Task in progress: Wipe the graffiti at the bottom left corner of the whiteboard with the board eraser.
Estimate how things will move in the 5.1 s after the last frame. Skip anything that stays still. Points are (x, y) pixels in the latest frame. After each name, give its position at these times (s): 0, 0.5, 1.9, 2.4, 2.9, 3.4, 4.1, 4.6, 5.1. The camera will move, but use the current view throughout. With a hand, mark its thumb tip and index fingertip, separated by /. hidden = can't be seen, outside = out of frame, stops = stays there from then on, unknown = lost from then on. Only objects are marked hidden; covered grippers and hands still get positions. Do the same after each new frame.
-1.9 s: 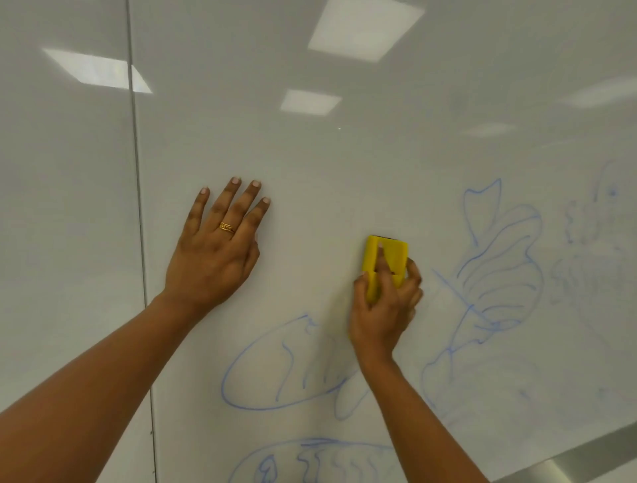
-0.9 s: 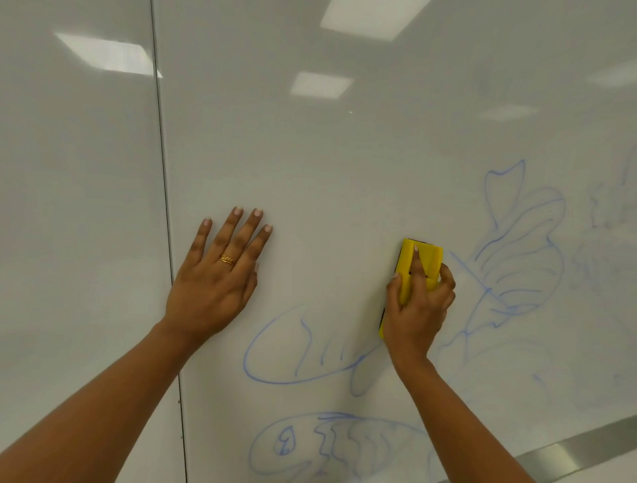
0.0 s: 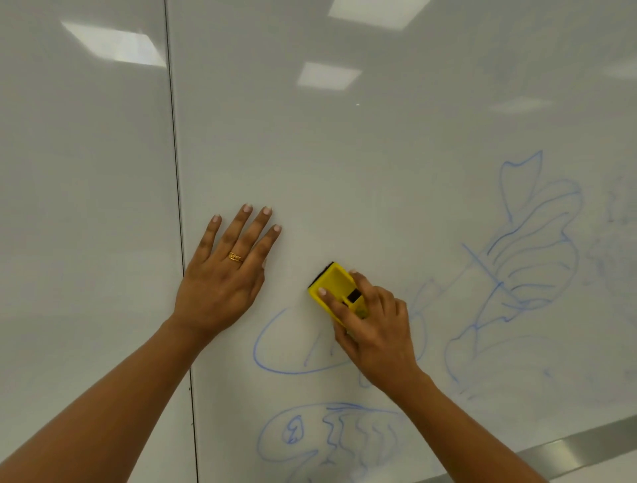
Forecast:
yellow board eraser: (346, 300) (339, 274) (317, 376) (299, 333) (323, 358) (435, 289) (359, 339) (410, 351) (394, 349)
left hand: (258, 253)/(272, 216) (253, 263)/(268, 226) (230, 322)/(244, 283) (227, 341)/(241, 302) (252, 348)/(269, 311) (294, 309)/(311, 274) (298, 313)/(310, 275) (297, 314)/(311, 278) (307, 311)/(318, 277)
right hand: (336, 313)/(324, 283) (323, 287)/(311, 256) (309, 389)/(273, 378) (284, 345)/(269, 317) (311, 369)/(298, 344) (417, 285)/(426, 259) (339, 342)/(351, 311) (397, 339)/(413, 320) (374, 350)/(386, 321)

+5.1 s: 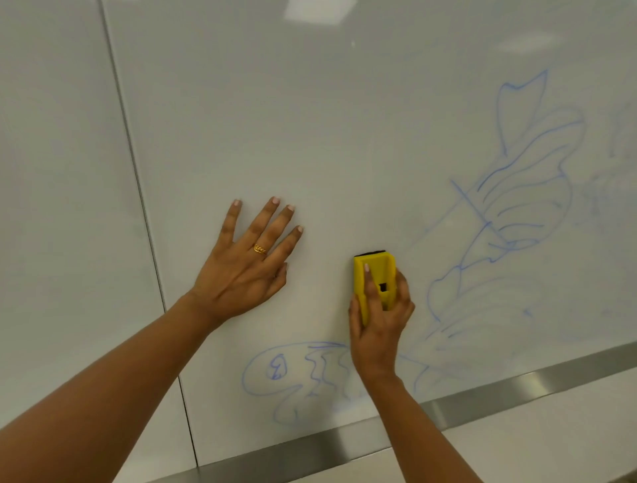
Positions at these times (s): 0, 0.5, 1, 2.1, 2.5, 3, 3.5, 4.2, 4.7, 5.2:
yellow board eraser: (375, 289) (411, 261) (367, 268) (424, 213) (436, 212) (458, 163) (461, 199) (557, 104) (518, 87) (597, 113)
left hand: (285, 253)/(295, 217) (306, 241)/(320, 204) (308, 241)/(319, 205) (351, 210)/(361, 178) (355, 209)/(364, 174) (379, 167)/(377, 138) (392, 162)/(388, 131) (456, 110)/(452, 76) stops
right hand: (355, 291)/(368, 262) (391, 256)/(407, 233) (349, 276)/(357, 241) (405, 215)/(419, 184) (418, 210)/(431, 184) (438, 163)/(450, 132) (440, 197)/(451, 171) (544, 96)/(553, 74) (500, 88)/(510, 52) (586, 102)/(598, 84)

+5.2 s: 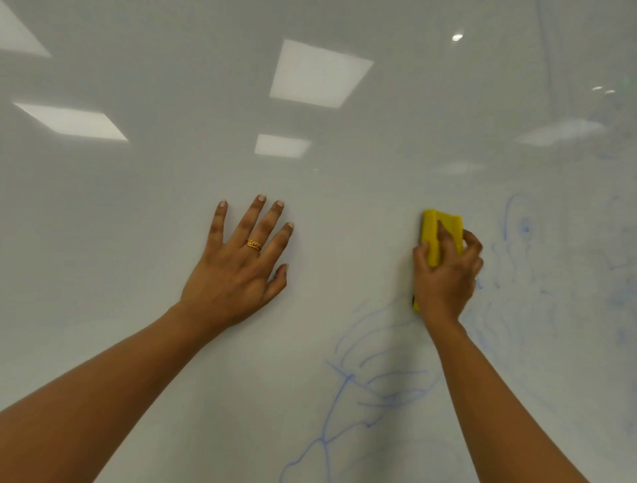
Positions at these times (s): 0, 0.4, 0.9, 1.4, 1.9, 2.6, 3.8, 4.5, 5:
yellow board eraser: (439, 252) (425, 277) (359, 296) (436, 322) (318, 328) (429, 380) (430, 388) (426, 376) (400, 391)
left hand: (284, 259)/(281, 221) (290, 257)/(286, 217) (290, 258)/(286, 218) (291, 258)/(287, 218) (289, 257)/(288, 220) (298, 299)/(296, 251) (304, 306)/(303, 261) (304, 312)/(307, 268) (306, 313)/(308, 271)
right hand: (423, 243)/(435, 225) (405, 268)/(419, 249) (340, 309)/(346, 269) (425, 309)/(436, 295) (293, 336)/(303, 296) (418, 366)/(424, 354) (427, 370)/(441, 360) (407, 368)/(418, 349) (385, 379)/(398, 360)

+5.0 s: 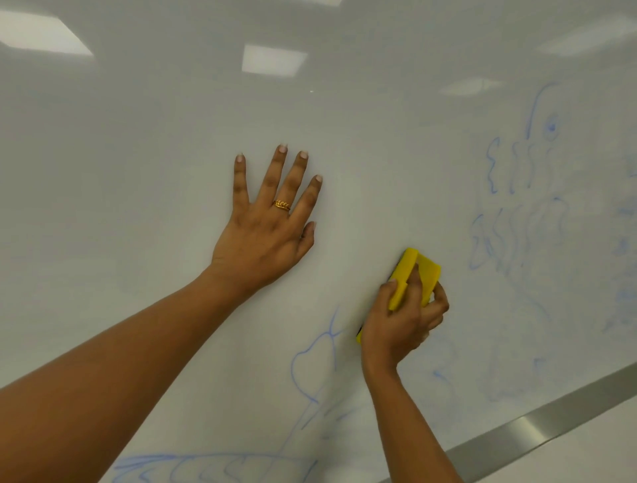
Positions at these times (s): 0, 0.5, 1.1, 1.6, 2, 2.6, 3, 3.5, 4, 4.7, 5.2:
yellow board eraser: (405, 291) (368, 284) (347, 272) (388, 224) (350, 199) (294, 311) (142, 369) outside outside outside outside
left hand: (311, 214)/(311, 169) (310, 217)/(312, 174) (310, 219)/(312, 177) (306, 219)/(311, 181) (301, 223)/(305, 189) (217, 286)/(244, 253) (53, 359)/(94, 311) outside outside outside/(2, 400) outside/(6, 400)
right hand: (391, 279)/(404, 264) (346, 285)/(362, 253) (322, 272)/(341, 242) (366, 221)/(381, 189) (326, 195)/(343, 162) (276, 301)/(300, 274) (119, 365)/(159, 323) outside outside outside outside

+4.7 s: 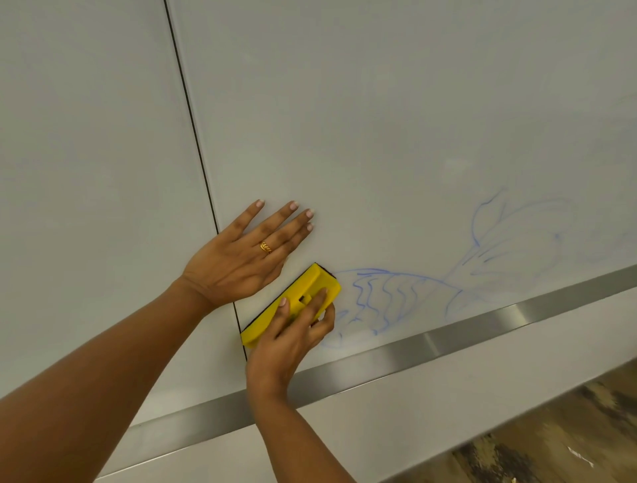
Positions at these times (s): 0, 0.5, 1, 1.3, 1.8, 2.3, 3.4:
yellow board eraser: (294, 306) (305, 335) (314, 284) (338, 302) (337, 289) (343, 325) (314, 345)
left hand: (287, 250)/(310, 214) (285, 248)/(309, 215) (284, 251)/(309, 215) (283, 249)/(308, 216) (283, 248)/(308, 215) (293, 277)/(321, 245) (299, 283)/(319, 249)
right hand: (286, 296)/(326, 285) (314, 324)/(338, 323) (302, 280)/(325, 256) (340, 294)/(365, 279) (335, 278)/(358, 263) (342, 315)/(363, 305) (330, 333)/(349, 332)

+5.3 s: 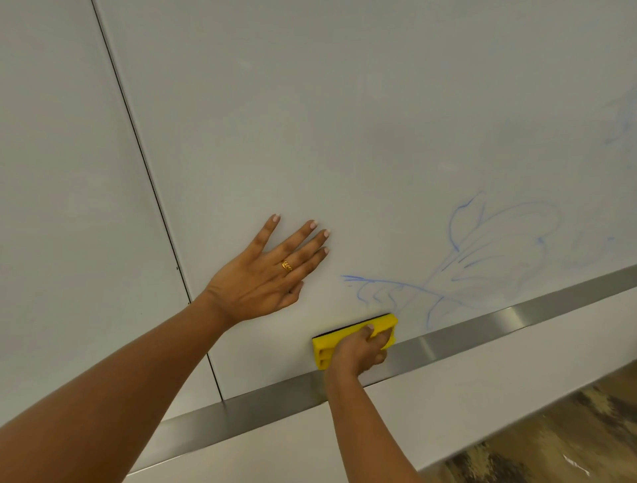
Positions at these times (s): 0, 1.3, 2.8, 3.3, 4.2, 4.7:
yellow board eraser: (354, 340) (341, 278) (388, 283) (397, 324) (407, 284) (485, 200)
left hand: (304, 271)/(325, 235) (306, 275)/(326, 236) (330, 281)/(354, 246) (330, 281)/(354, 247) (345, 271)/(367, 241) (429, 202)/(450, 167)
right hand: (371, 327)/(388, 327) (329, 275)/(354, 252) (393, 273)/(414, 261) (415, 312)/(428, 311) (410, 275)/(431, 261) (479, 190)/(508, 166)

